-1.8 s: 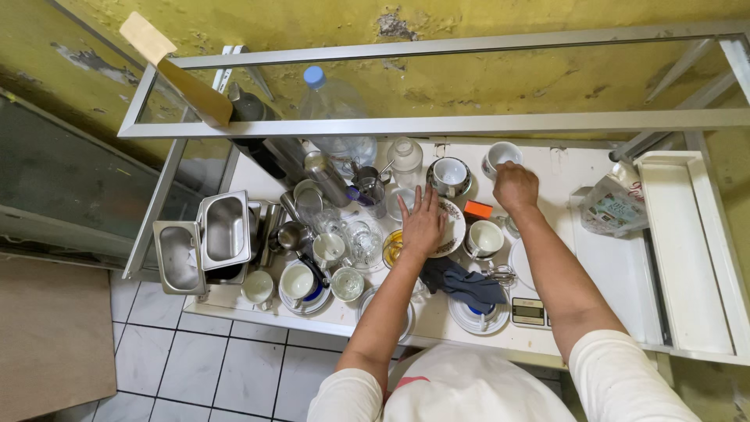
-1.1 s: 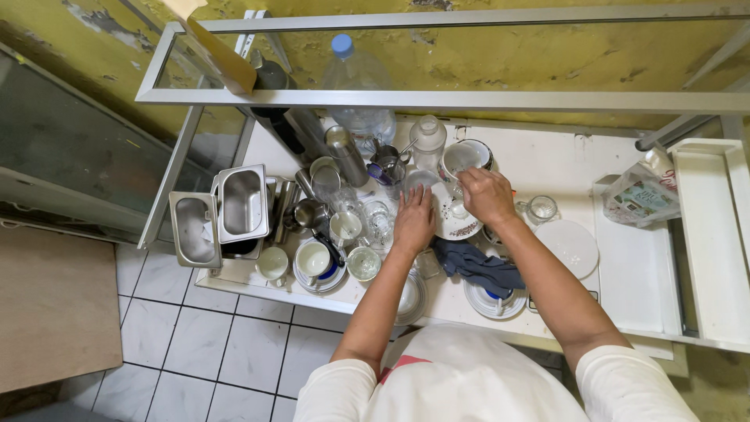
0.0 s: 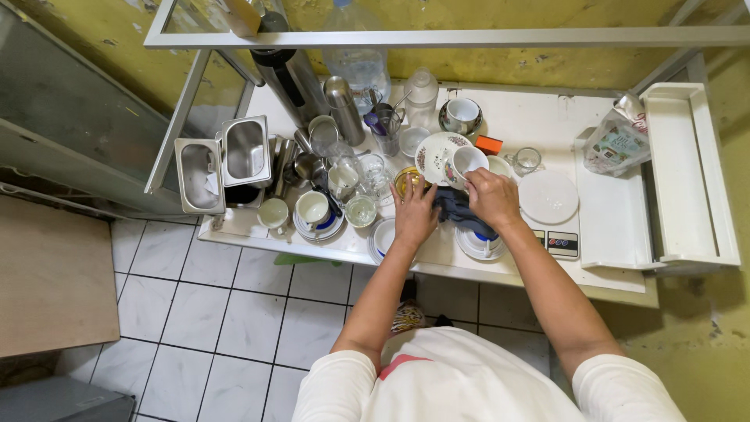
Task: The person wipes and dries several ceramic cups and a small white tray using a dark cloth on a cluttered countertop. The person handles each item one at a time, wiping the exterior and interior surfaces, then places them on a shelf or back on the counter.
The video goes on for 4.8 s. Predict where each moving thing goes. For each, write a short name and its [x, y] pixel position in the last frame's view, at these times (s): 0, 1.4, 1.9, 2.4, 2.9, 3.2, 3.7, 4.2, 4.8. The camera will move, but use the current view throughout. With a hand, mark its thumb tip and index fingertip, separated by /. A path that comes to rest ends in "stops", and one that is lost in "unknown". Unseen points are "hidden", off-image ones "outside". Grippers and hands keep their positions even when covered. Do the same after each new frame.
white floral ceramic cup: [468, 163] [412, 164] [410, 157] [409, 153] [421, 145] [431, 140] [445, 142] stops
small clear shaker cap: [455, 152] [455, 152] [455, 152] [455, 152] [462, 147] [466, 143] [473, 138] [445, 127] [437, 112]
left hand: [437, 212]/[434, 185] [396, 195]/[386, 166] [392, 182]/[390, 151] [396, 174]/[396, 159] [410, 167]/[409, 156] [417, 161]/[416, 148] [430, 161]/[430, 148] [437, 161]/[442, 143] [417, 139]/[431, 120]
right hand: [468, 185]/[466, 178] [410, 188]/[406, 181] [407, 181]/[402, 172] [407, 177]/[402, 167] [415, 165]/[415, 157] [460, 157]/[459, 133] [471, 139]/[480, 118] [446, 131]/[450, 106] [435, 116]/[442, 91]

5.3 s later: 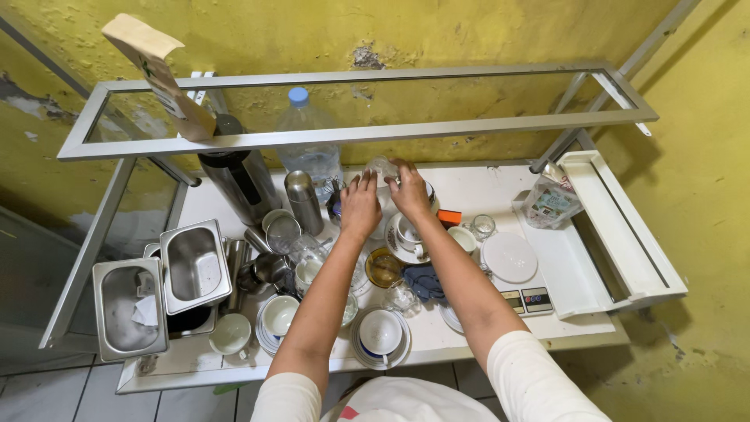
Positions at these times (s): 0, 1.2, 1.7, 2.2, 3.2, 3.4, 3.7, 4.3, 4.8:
printed plastic sugar bag: [551, 200] [551, 200] [551, 200] [551, 200] [534, 201] [516, 185] [454, 188] [413, 164] [417, 164]
left hand: [373, 203]/[372, 172] [375, 198]/[369, 164] [401, 225]/[396, 195] [473, 236]/[463, 206] [478, 245]/[472, 217] [467, 243]/[460, 215] [438, 235]/[424, 203] [402, 220]/[388, 190] [404, 217]/[389, 189]
right hand: [388, 178]/[392, 159] [380, 171]/[379, 148] [405, 225]/[403, 200] [508, 223]/[524, 194] [553, 195]/[548, 191] [536, 181]/[533, 174] [478, 179]/[472, 174] [422, 161]/[425, 163] [414, 167]/[409, 161]

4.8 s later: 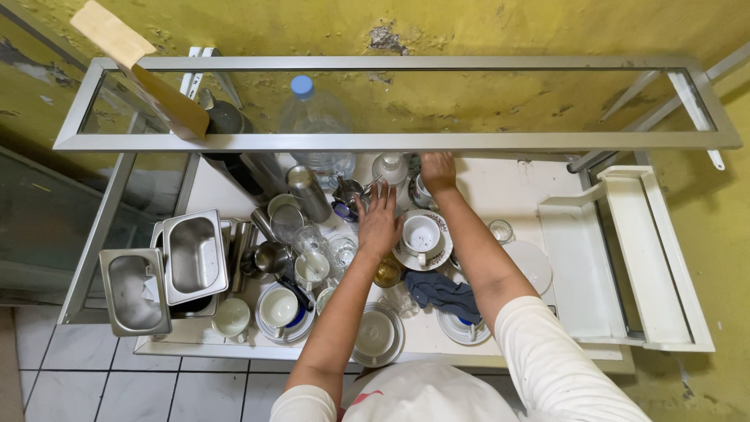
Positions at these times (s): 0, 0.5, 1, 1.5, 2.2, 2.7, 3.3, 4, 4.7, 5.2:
printed plastic sugar bag: [431, 150] [409, 140] stops
white two-tier plastic tray rack: [629, 260] [629, 260] [629, 260] [635, 259] [614, 238] [580, 210] [548, 188] [542, 176] [533, 169] [537, 170]
left hand: [402, 218]/[390, 186] [416, 219]/[408, 188] [521, 270]/[527, 236] [576, 299]/[584, 267] [550, 288]/[555, 259] [534, 276]/[537, 246] [501, 241]/[500, 209] [490, 194]/[481, 160] [497, 153]/[477, 117] [494, 157]/[478, 119]
right hand: [426, 157]/[421, 149] [435, 207]/[425, 182] [589, 258]/[605, 238] [628, 291]/[683, 269] [617, 275]/[661, 249] [592, 244]/[618, 209] [566, 224]/[573, 190] [576, 197]/[573, 149] [576, 195]/[570, 194] [590, 218]/[634, 203]

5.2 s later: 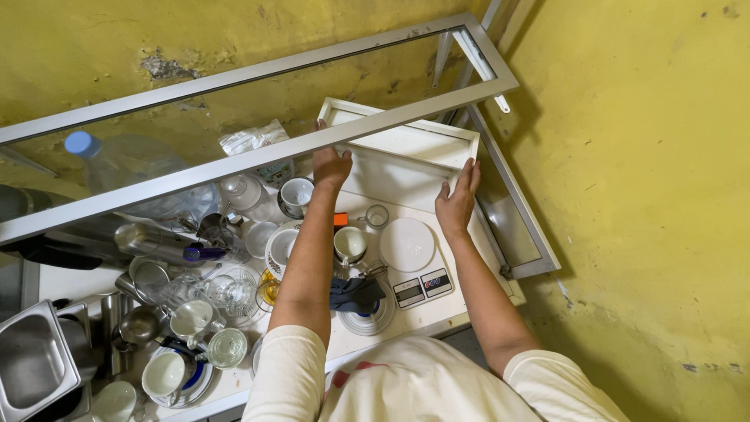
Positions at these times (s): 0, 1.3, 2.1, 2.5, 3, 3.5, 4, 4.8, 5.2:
white two-tier plastic tray rack: [396, 150] [389, 149] [386, 145] [385, 144] [385, 141] [382, 141] [380, 142] [390, 153] [390, 153]
left hand: [349, 152]/[318, 120] [346, 178]/[311, 151] [344, 177]/[308, 156] [345, 177]/[308, 156] [343, 167]/[308, 154] [338, 170]/[313, 151] [332, 174]/[311, 152] [384, 222]/[368, 193] [381, 252]/[364, 224]
right hand: [446, 182]/[473, 158] [458, 151]/[468, 114] [452, 149]/[468, 110] [446, 144]/[465, 105] [444, 134]/[453, 104] [444, 134]/[456, 104] [444, 128]/[451, 109] [395, 213]/[392, 181] [383, 245]/[374, 222]

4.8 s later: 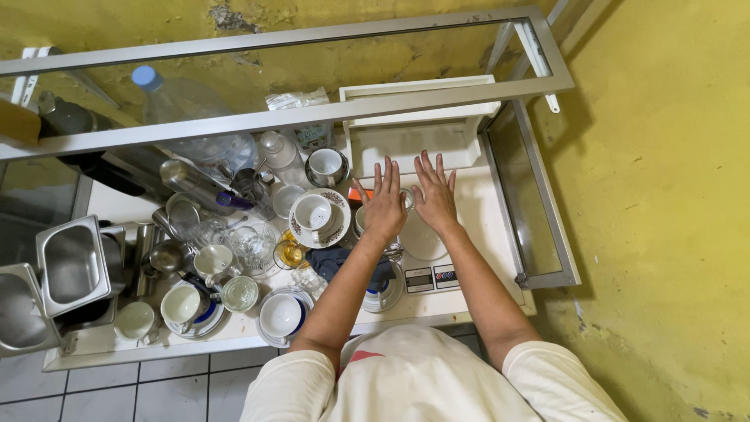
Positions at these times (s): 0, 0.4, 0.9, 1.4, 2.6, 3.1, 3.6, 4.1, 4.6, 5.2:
dark blue-grey cloth: [332, 263] [332, 263] [332, 263] [341, 262] [347, 253] [325, 251] [311, 246] [318, 234] [300, 240] [301, 238]
left hand: [403, 195]/[392, 164] [394, 223]/[383, 194] [367, 251]/[361, 222] [320, 277]/[311, 257] [312, 302]/[306, 276] [303, 289]/[282, 251] [279, 275]/[266, 246] [263, 252]/[265, 245] [260, 252]/[263, 245] [249, 238]/[250, 230]
right hand: [415, 189]/[418, 157] [397, 217]/[393, 194] [379, 242]/[371, 227] [342, 286]/[347, 265] [354, 260]/[353, 252] [308, 249]/[308, 247] [286, 252]/[283, 247] [326, 238]/[324, 233] [262, 287]/[278, 235] [317, 261]/[302, 236]

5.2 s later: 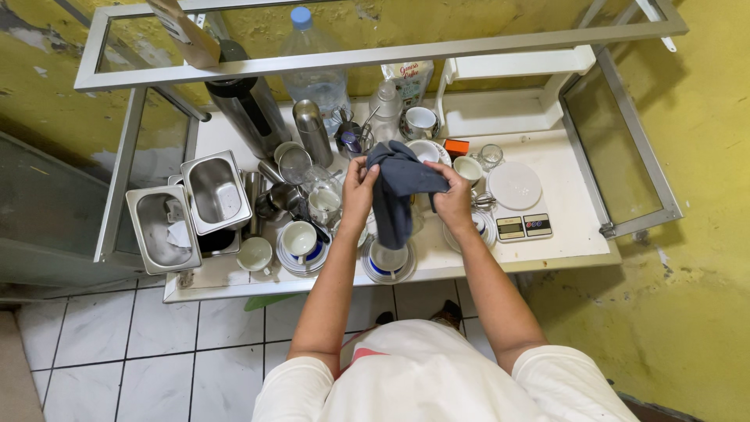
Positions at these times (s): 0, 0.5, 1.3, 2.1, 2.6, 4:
dark blue-grey cloth: [401, 182] [419, 179] [411, 191] [401, 197] [422, 192] [497, 161]
left hand: [376, 166]/[375, 160] [410, 195]/[398, 159] [411, 177]/[412, 172] [391, 182]/[397, 175] [419, 188]/[411, 173] [432, 181]/[413, 178]
right hand: [436, 188]/[428, 162] [439, 170]/[428, 147] [409, 196]/[418, 166] [410, 216]/[401, 194] [426, 190]/[445, 171] [491, 165]/[511, 153]

